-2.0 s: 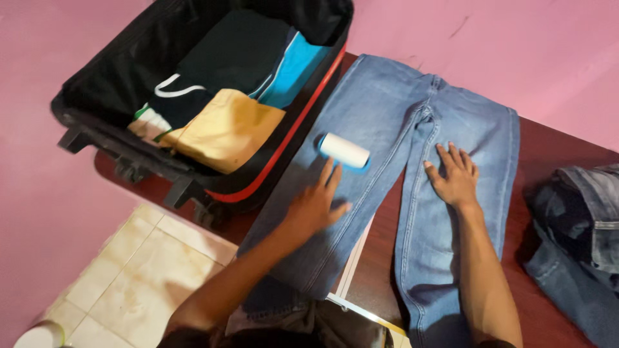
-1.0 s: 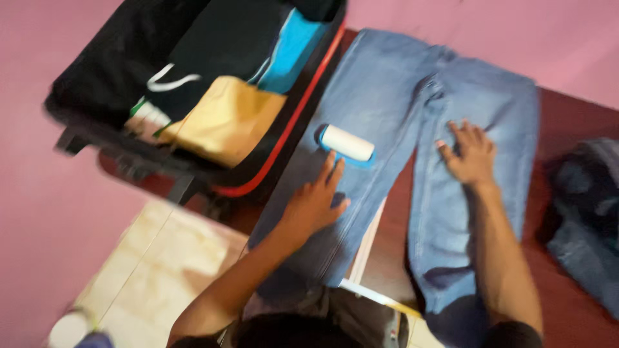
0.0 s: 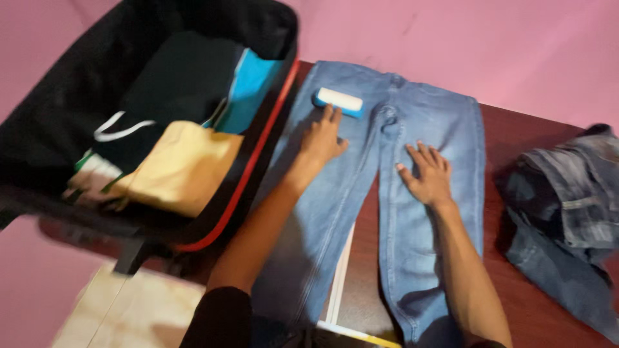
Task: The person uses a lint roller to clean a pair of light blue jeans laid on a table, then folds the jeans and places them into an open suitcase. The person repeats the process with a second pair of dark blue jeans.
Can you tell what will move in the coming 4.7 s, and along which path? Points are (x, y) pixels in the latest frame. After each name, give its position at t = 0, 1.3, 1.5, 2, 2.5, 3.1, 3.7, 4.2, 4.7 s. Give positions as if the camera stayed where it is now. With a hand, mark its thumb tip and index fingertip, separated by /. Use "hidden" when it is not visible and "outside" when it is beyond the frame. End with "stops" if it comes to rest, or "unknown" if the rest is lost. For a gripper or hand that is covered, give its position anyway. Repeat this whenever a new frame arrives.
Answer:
blue and white lint roller: (338, 103) (286, 211) (324, 140) (332, 136) (271, 273) (327, 173) (303, 235) (288, 251) (292, 242)
left hand: (345, 144)/(336, 108) (290, 275)/(278, 230) (329, 188)/(321, 150) (338, 180)/(329, 143) (281, 343)/(266, 289) (340, 215)/(326, 174) (308, 288)/(298, 243) (292, 311)/(281, 266) (302, 297)/(286, 253)
right hand: (399, 170)/(409, 147) (397, 167)/(406, 145) (402, 169)/(411, 147) (404, 171)/(415, 149) (404, 182)/(416, 156) (462, 331)/(470, 274) (464, 301)/(474, 265) (397, 228)/(405, 192) (404, 180)/(420, 148)

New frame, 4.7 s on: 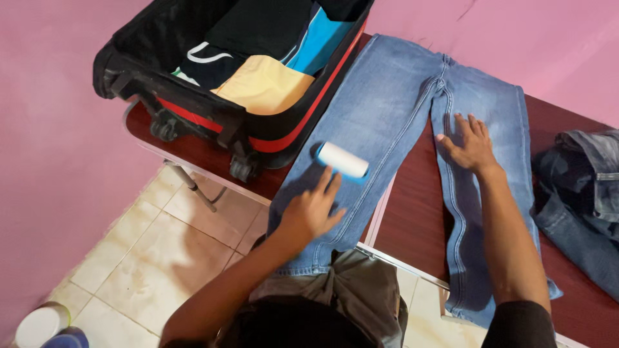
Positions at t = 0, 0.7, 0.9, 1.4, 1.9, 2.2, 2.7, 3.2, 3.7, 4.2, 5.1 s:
blue and white lint roller: (341, 163) (341, 153) (367, 102) (345, 151) (374, 100) (403, 62) (389, 84) (322, 180) (332, 159) (384, 75) (359, 131)
left hand: (343, 211)/(335, 173) (349, 204)/(338, 169) (370, 141)/(364, 108) (341, 200)/(337, 167) (375, 136)/(371, 106) (403, 96)/(400, 65) (387, 119)/(384, 88) (317, 235)/(312, 196) (331, 210)/(324, 173) (384, 112)/(383, 79) (358, 176)/(354, 142)
right hand: (438, 139)/(457, 115) (443, 126)/(459, 108) (445, 128)/(461, 112) unknown

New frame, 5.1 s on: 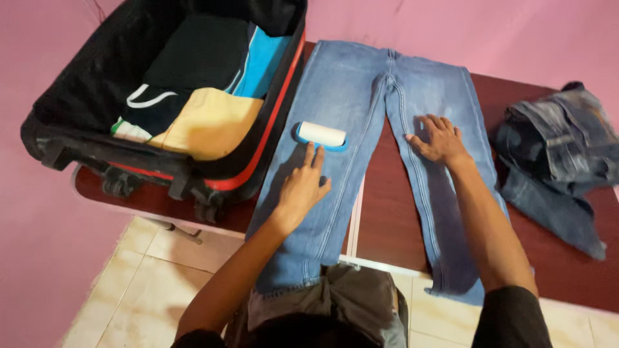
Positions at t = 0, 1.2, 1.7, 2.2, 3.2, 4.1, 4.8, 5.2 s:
blue and white lint roller: (320, 137) (320, 192) (326, 181) (318, 232) (280, 236) (311, 190) (336, 137) (318, 218)
left hand: (328, 181)/(318, 148) (334, 239)/(319, 201) (338, 226)/(324, 188) (333, 291)/(313, 249) (293, 290)/(273, 247) (322, 235)/(309, 197) (344, 177)/(333, 140) (327, 276)/(313, 227)
right hand: (408, 141)/(420, 119) (454, 217)/(473, 189) (456, 215)/(474, 189) (451, 212)/(470, 185) (448, 209)/(465, 183) (455, 217)/(474, 191) (458, 221)/(477, 195) (460, 223)/(480, 197)

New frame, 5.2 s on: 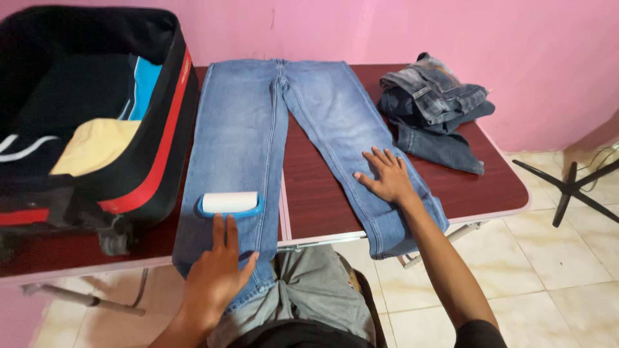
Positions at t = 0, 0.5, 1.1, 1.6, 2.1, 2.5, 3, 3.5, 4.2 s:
blue and white lint roller: (230, 206) (236, 134) (236, 187) (244, 123) (238, 181) (257, 126) (342, 143) (344, 154) (360, 151)
left hand: (254, 255)/(229, 217) (255, 169)/(234, 137) (256, 231)/(234, 197) (261, 154)/(244, 124) (255, 220)/(236, 188) (265, 161)/(259, 130) (351, 170)/(343, 144) (322, 176)/(319, 150) (317, 177)/(313, 156)
right hand: (357, 178)/(365, 154) (355, 178)/(363, 155) (353, 176)/(360, 151) (352, 175)/(360, 150) (350, 178)/(358, 152) (350, 178)/(359, 153) (356, 176)/(372, 138) (342, 188)/(339, 157) (350, 170)/(358, 149)

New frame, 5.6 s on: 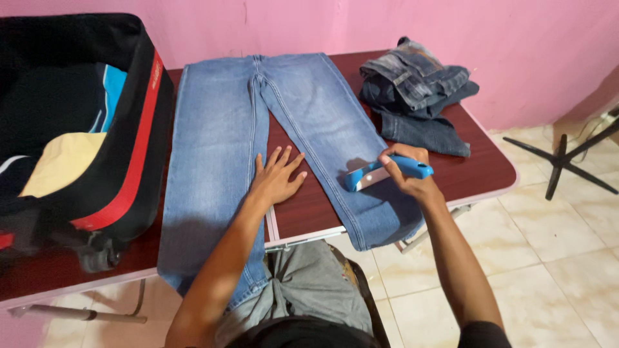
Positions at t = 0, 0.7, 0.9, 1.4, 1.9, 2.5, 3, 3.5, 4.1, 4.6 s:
blue and white lint roller: (385, 172) (369, 162) (387, 178) (374, 166) (444, 132) (456, 145) (447, 143) stops
light blue jeans: (264, 135) (264, 135) (264, 135) (264, 135) (264, 135) (264, 135) (264, 135) (274, 144) (259, 153) (234, 160)
left hand: (304, 176)/(301, 154) (304, 176)/(302, 155) (304, 176)/(301, 155) (304, 175)/(302, 154) (329, 168)/(327, 143) (321, 140)/(317, 112) (275, 149)/(260, 126) (269, 174)/(256, 151) (186, 120)/(159, 84) (194, 128)/(176, 100)
right hand: (380, 158)/(379, 153) (374, 170)/(375, 159) (383, 169)/(383, 166) (373, 173)/(377, 160) (426, 138)/(445, 127) (459, 168)/(453, 137) (383, 120)/(392, 96) (330, 111)/(350, 90) (267, 62)/(266, 43) (205, 128)/(188, 119)

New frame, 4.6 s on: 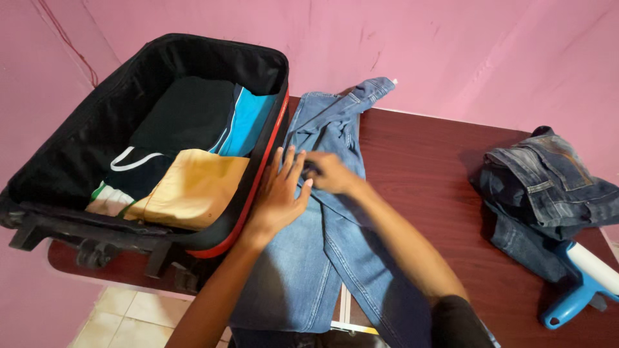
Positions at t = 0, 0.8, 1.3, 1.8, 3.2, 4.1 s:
light blue jeans: (324, 208) (317, 226) (312, 222) (292, 232) (304, 226) (297, 228)
left hand: (308, 183)/(301, 150) (291, 193)/(300, 180) (290, 279)/(278, 242) (244, 287)/(239, 259) (262, 300)/(266, 272) (254, 312)/(265, 284)
right hand: (311, 174)/(299, 161) (366, 256)/(364, 244) (315, 276)/(300, 269) (306, 276)/(300, 250) (309, 283)/(313, 270) (309, 271)/(295, 266)

